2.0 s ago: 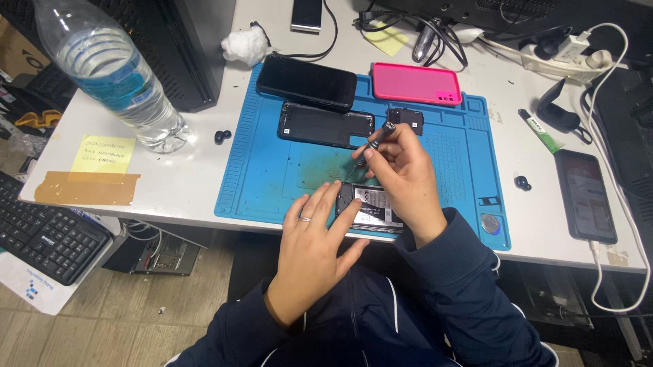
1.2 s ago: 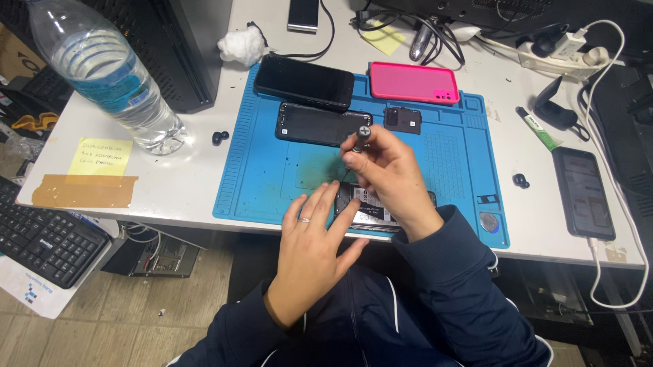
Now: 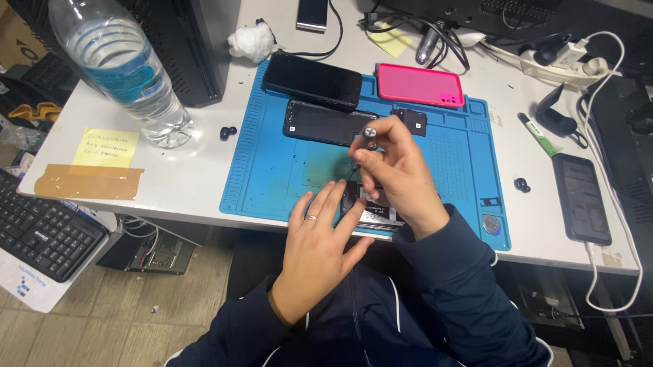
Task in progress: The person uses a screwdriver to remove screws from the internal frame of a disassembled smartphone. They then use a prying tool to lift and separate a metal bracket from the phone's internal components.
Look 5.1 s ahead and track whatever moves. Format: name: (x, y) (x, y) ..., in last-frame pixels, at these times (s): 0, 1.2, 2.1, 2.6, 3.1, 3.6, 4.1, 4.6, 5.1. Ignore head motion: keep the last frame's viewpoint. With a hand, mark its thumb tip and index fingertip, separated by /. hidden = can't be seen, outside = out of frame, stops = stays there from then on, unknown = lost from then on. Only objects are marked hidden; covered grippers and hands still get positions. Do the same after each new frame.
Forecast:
dark metal precision screwdriver: (361, 152) (373, 149) (365, 154) (373, 152) (364, 150) (364, 155) (361, 155) (373, 153) (489, 168)
right hand: (357, 153)/(366, 144) (364, 149)/(372, 140) (366, 152)/(362, 146) (364, 152)/(371, 143) (367, 149)/(362, 140) (370, 145)/(356, 143) (358, 157)/(362, 151) (363, 158)/(367, 145) (486, 164)/(493, 163)

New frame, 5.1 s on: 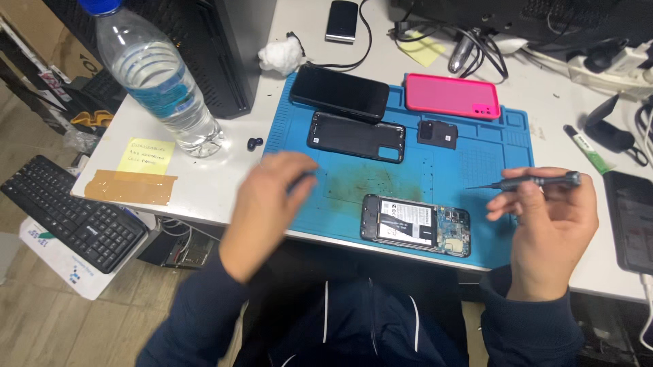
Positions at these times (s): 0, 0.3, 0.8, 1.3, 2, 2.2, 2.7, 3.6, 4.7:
dark metal precision screwdriver: (527, 183) (524, 190) (522, 193) (523, 192) (522, 192) (523, 192) (521, 192) (522, 193) (421, 155)
left hand: (316, 184)/(319, 166) (322, 173)/(321, 174) (317, 174)/(315, 173) (316, 173)/(319, 168) (319, 165)/(311, 171) (327, 170)/(327, 172) (368, 220)/(369, 219) (368, 219)/(372, 215) (387, 245)/(391, 208)
right hand: (522, 179)/(531, 178) (525, 186)/(534, 185) (522, 189)/(526, 188) (522, 187)/(528, 186) (522, 189)/(527, 187) (522, 188)/(525, 186) (521, 189)/(525, 187) (521, 188)/(524, 186) (413, 156)/(418, 145)

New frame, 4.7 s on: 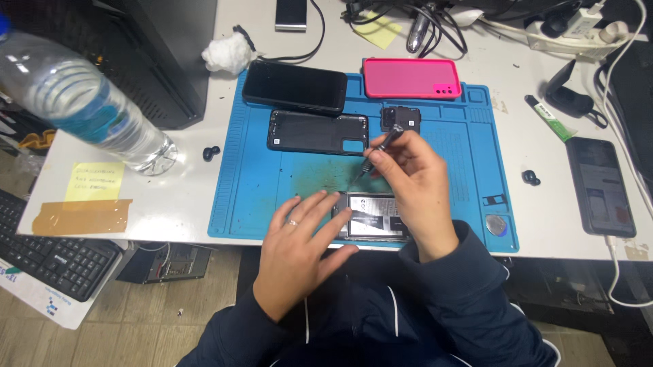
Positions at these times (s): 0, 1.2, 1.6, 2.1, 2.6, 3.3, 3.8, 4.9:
dark metal precision screwdriver: (377, 153) (373, 156) (373, 156) (365, 160) (364, 165) (359, 165) (358, 167) (359, 172)
left hand: (354, 246)/(354, 210) (361, 239)/(349, 212) (360, 239)/(348, 212) (359, 240)/(348, 213) (358, 243)/(346, 217) (358, 246)/(347, 218) (355, 248)/(352, 214) (353, 238)/(347, 223)
right hand: (369, 154)/(373, 142) (368, 158)/(370, 149) (367, 158)/(370, 151) (364, 165)/(367, 159) (357, 163)/(379, 163) (357, 164)/(367, 155) (354, 161)/(364, 153) (363, 163)/(348, 160)

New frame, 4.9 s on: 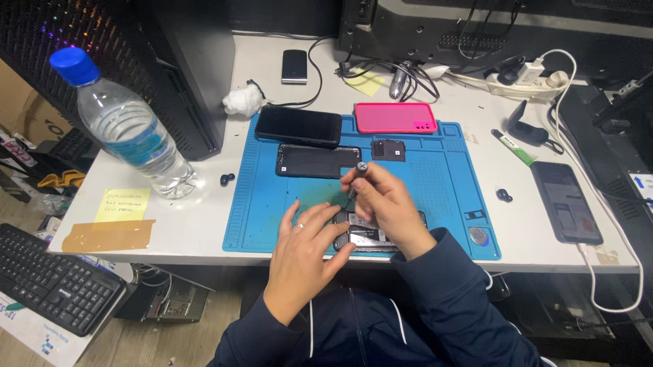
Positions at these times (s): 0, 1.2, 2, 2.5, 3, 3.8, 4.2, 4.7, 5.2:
dark metal precision screwdriver: (354, 186) (356, 182) (353, 183) (361, 179) (370, 179) (450, 190) (454, 194) stops
left hand: (352, 243)/(346, 230) (354, 245)/(351, 226) (352, 246)/(348, 229) (351, 245)/(347, 227) (350, 247)/(346, 222) (332, 219)/(339, 215) (333, 212)/(334, 212) (338, 216)/(339, 214) (309, 202)/(309, 189)
right hand: (357, 177)/(345, 176) (352, 179)/(357, 172) (353, 177)/(353, 174) (352, 177)/(360, 171) (362, 170)/(368, 169) (459, 178)/(458, 181) (462, 182)/(457, 184) stops

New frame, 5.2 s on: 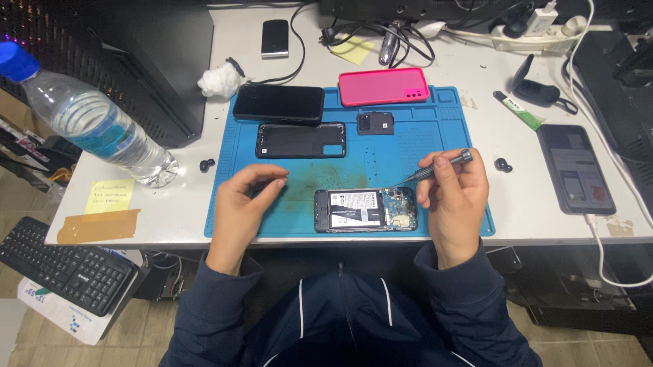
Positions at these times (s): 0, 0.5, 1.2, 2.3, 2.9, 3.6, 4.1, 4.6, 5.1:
left hand: (284, 183)/(283, 170) (271, 177)/(272, 170) (270, 179)/(268, 170) (266, 179)/(265, 172) (270, 182)/(264, 177) (272, 180)/(270, 175) (323, 197)/(325, 195) (325, 199)/(327, 199) (328, 201)/(330, 199)

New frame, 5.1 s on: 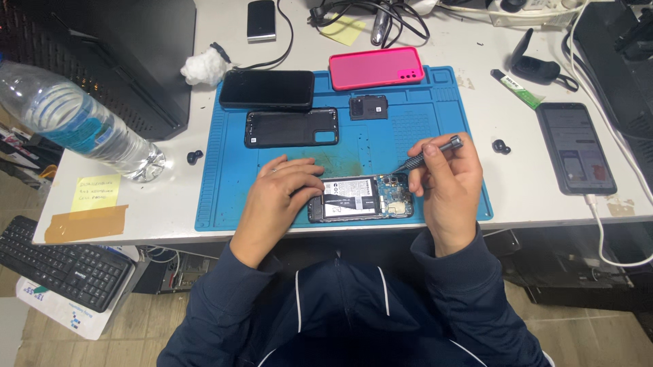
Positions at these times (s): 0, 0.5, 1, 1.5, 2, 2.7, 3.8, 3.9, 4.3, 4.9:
dark metal precision screwdriver: (423, 157) (426, 158) (424, 158) (426, 157) (425, 159) (426, 159) (426, 159) (426, 159) (425, 159) (417, 144)
left hand: (320, 191)/(323, 189) (318, 190)/(323, 187) (309, 183)/(316, 177) (307, 186)/(312, 184) (310, 188)/(312, 184) (313, 191)/(318, 189) (314, 193)/(318, 190) (313, 192)/(317, 190) (313, 196)/(319, 194) (304, 208)/(308, 193)

